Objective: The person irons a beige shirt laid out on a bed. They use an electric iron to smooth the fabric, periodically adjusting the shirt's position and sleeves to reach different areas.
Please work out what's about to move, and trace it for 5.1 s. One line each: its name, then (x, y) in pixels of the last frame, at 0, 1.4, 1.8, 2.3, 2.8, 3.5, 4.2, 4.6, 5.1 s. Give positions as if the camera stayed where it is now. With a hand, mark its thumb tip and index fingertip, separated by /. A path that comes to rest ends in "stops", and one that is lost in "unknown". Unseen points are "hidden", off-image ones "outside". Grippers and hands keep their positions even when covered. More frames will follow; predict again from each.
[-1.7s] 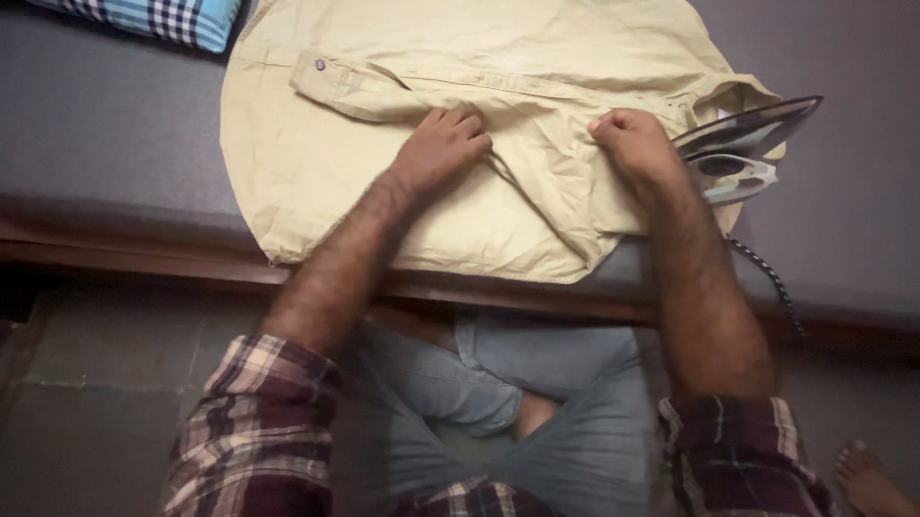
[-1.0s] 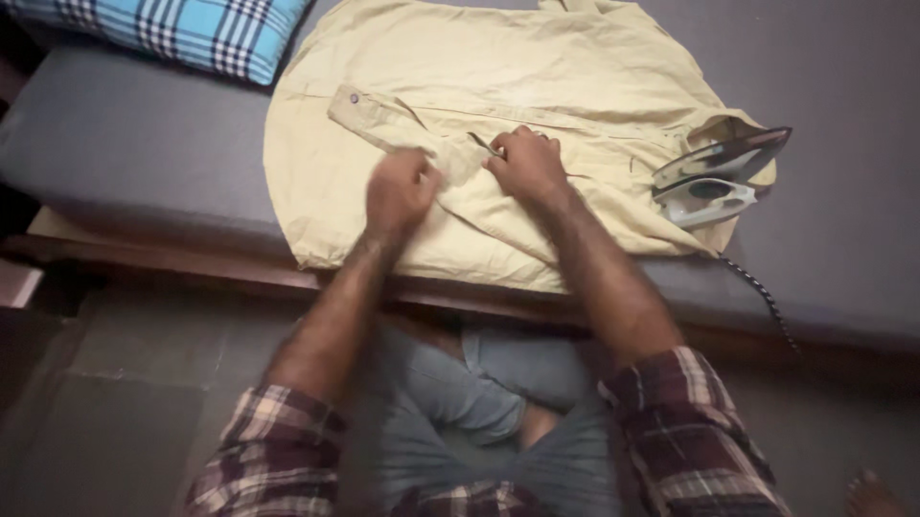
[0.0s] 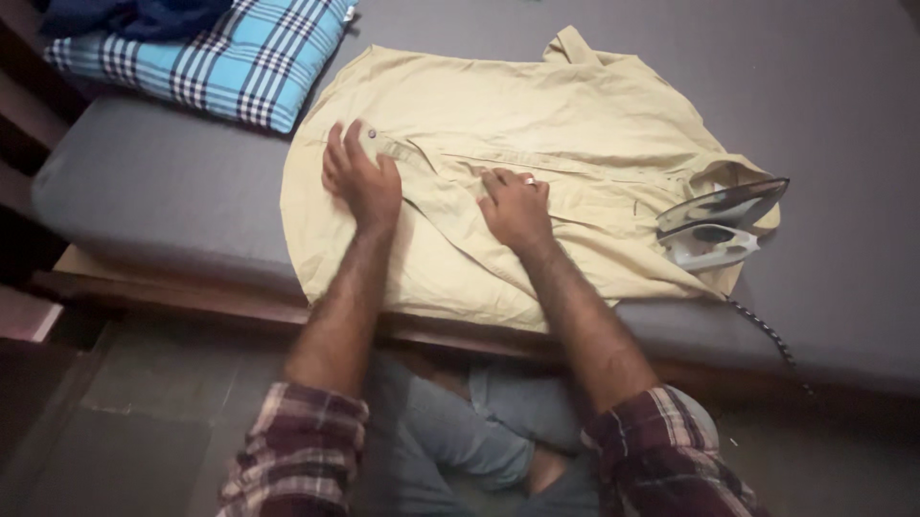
beige shirt: (515, 184) (507, 173) (498, 177) (482, 183) (500, 196) (476, 194) (483, 229) (483, 229) (467, 207)
electric iron: (716, 225) (716, 225) (716, 225) (716, 225) (731, 236) (856, 242) (555, 248) (403, 255) (390, 246)
left hand: (385, 156)/(363, 121) (400, 93)/(393, 56) (393, 146)/(358, 95) (321, 125)/(292, 87) (532, 219)/(538, 195) (664, 215)/(657, 206) (423, 287)/(432, 275) (414, 290)/(394, 268) (401, 276)/(388, 261)
right hand: (482, 199)/(482, 172) (483, 194)/(490, 161) (481, 186)/(482, 173) (469, 266)/(465, 245) (716, 257)/(769, 249) (885, 262)/(904, 252) (526, 314)/(543, 296) (402, 302)/(409, 269) (630, 243)/(638, 240)

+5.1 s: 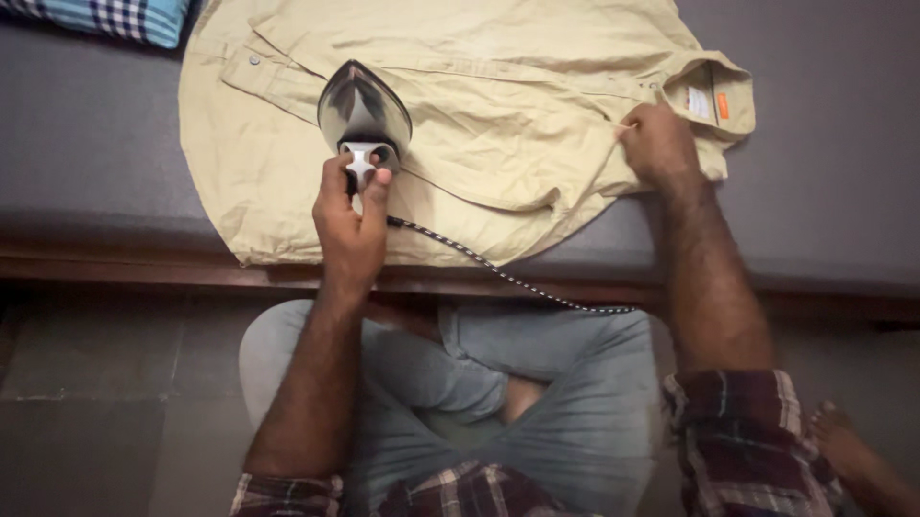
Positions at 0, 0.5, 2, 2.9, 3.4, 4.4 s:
beige shirt: (443, 98) (446, 84) (452, 76) (455, 73) (454, 85) (461, 57)
left hand: (381, 170)/(363, 154) (374, 177)/(361, 163) (388, 190)/(367, 167) (393, 188)/(370, 166) (402, 191)/(366, 163) (582, 232)/(569, 232)
right hand: (619, 131)/(626, 128) (479, 79)/(482, 79) (420, 136)/(392, 113) (579, 201)/(572, 160) (652, 135)/(665, 113) (663, 111)/(663, 100)

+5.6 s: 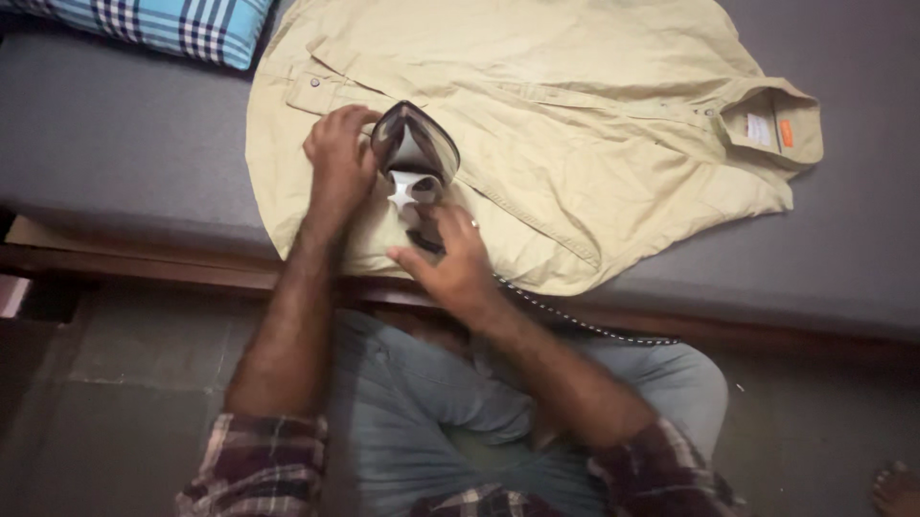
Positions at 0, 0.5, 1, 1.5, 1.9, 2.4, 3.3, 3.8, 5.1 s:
electric iron: (414, 165) (460, 111) (601, 112) (512, 175) (518, 140) (507, 144) (510, 166) (529, 181) (597, 152)
left hand: (369, 148)/(374, 118) (381, 139)/(383, 127) (371, 130)/(377, 128) (432, 119)/(428, 79) (418, 102)/(392, 57) (432, 111)/(425, 73) (434, 106)/(427, 71) (433, 108)/(427, 69) (434, 101)/(425, 59)
right hand: (393, 250)/(417, 209) (478, 143)/(483, 101) (621, 109)/(614, 77) (498, 140)/(517, 132) (515, 92)/(534, 91) (498, 107)/(515, 99) (495, 142)/(509, 131) (498, 159)/(513, 151) (585, 111)/(610, 118)

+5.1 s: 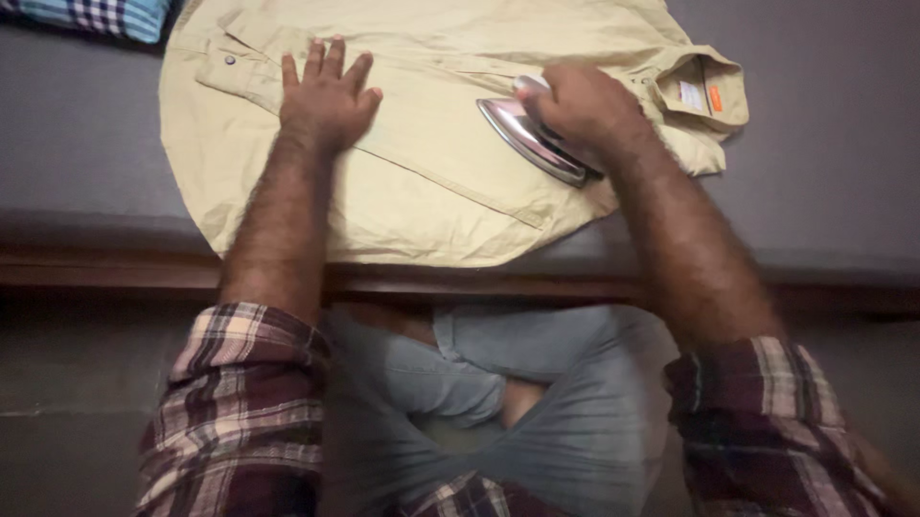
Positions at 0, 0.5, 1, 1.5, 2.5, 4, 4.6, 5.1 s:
electric iron: (539, 132) (608, 151) (577, 168) (531, 165) (531, 166) (545, 184) (591, 163) (617, 155)
left hand: (378, 90)/(366, 49) (383, 90)/(365, 47) (385, 92)/(365, 47) (385, 90)/(358, 40) (561, 253)/(576, 231) (424, 136)/(378, 78) (377, 123)/(324, 68) (338, 106)/(276, 60)
right hand: (522, 89)/(548, 97) (590, 111)/(618, 120) (558, 128)/(583, 136) (516, 119)/(538, 123) (515, 123)/(536, 121) (532, 147)/(551, 141) (585, 121)/(608, 116) (615, 107)/(641, 110)

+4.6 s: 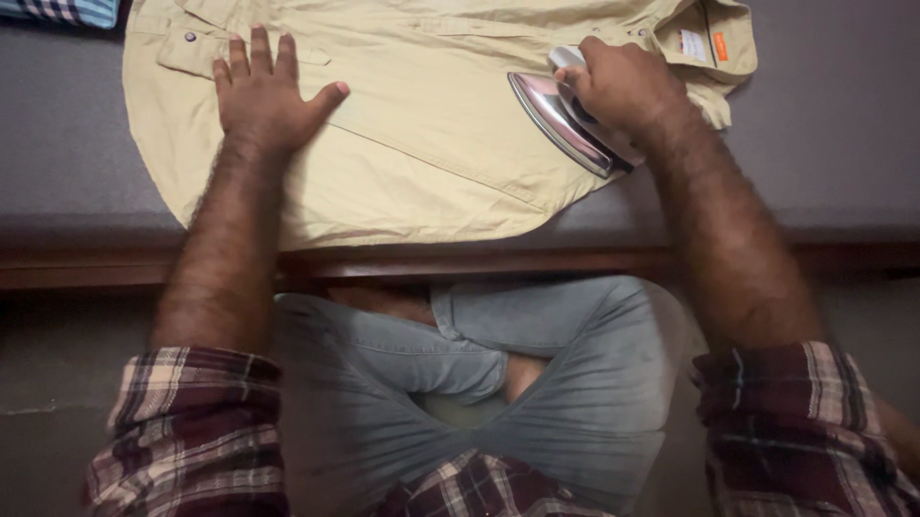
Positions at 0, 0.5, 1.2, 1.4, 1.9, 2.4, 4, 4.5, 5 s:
electric iron: (572, 118) (600, 108) (527, 96) (498, 88) (438, 77) (358, 61) hidden hidden (300, 37)
left hand: (344, 88)/(283, 31) (301, 72)/(232, 26) (294, 75)/(231, 30) (291, 77)/(232, 32) (288, 83)/(233, 35) (279, 85)/(230, 35) (279, 68)/(224, 15) (276, 71)/(212, 8) (277, 62)/(218, 19)
right hand: (563, 71)/(588, 65) (596, 54)/(625, 57) (511, 46)/(535, 43) (482, 38)/(507, 33) (415, 29)/(443, 24) (326, 14)/(353, 7) unknown

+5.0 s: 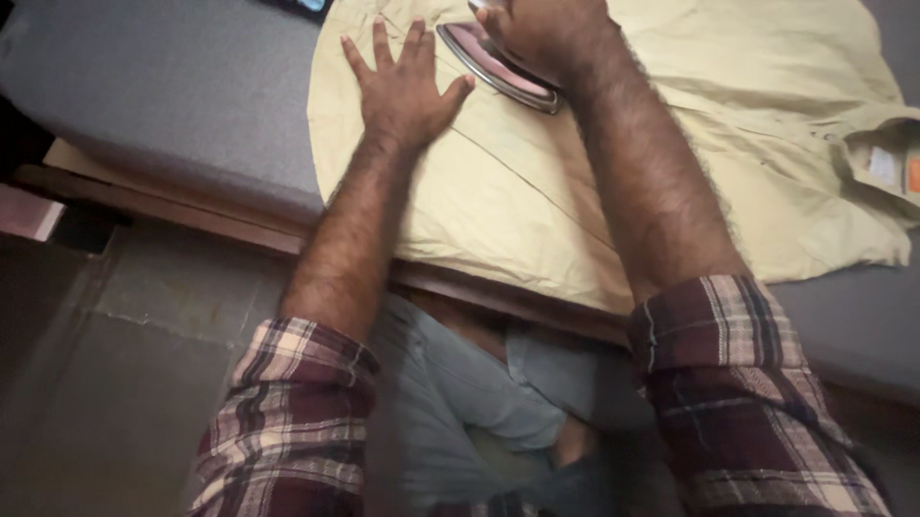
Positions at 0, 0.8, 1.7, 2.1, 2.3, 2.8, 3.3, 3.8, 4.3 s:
electric iron: (503, 60) (595, 105) (688, 156) (723, 172) (741, 180) (750, 181) (629, 139) (493, 128) (491, 128)
left hand: (468, 78)/(423, 27) (467, 79)/(427, 26) (469, 79)/(426, 28) (468, 79)/(425, 27) (468, 80)/(425, 28) (471, 82)/(429, 30) (444, 69)/(423, 32) (404, 15)/(418, 18) (423, 27)/(427, 27)
right hand: (483, 15)/(505, 8) (586, 59)/(609, 57) (689, 110)/(707, 105) (729, 129)/(746, 119) (751, 136)/(772, 129) (760, 139)/(787, 132) (623, 93)/(645, 85) (472, 79)/(490, 69) (475, 81)/(492, 71)

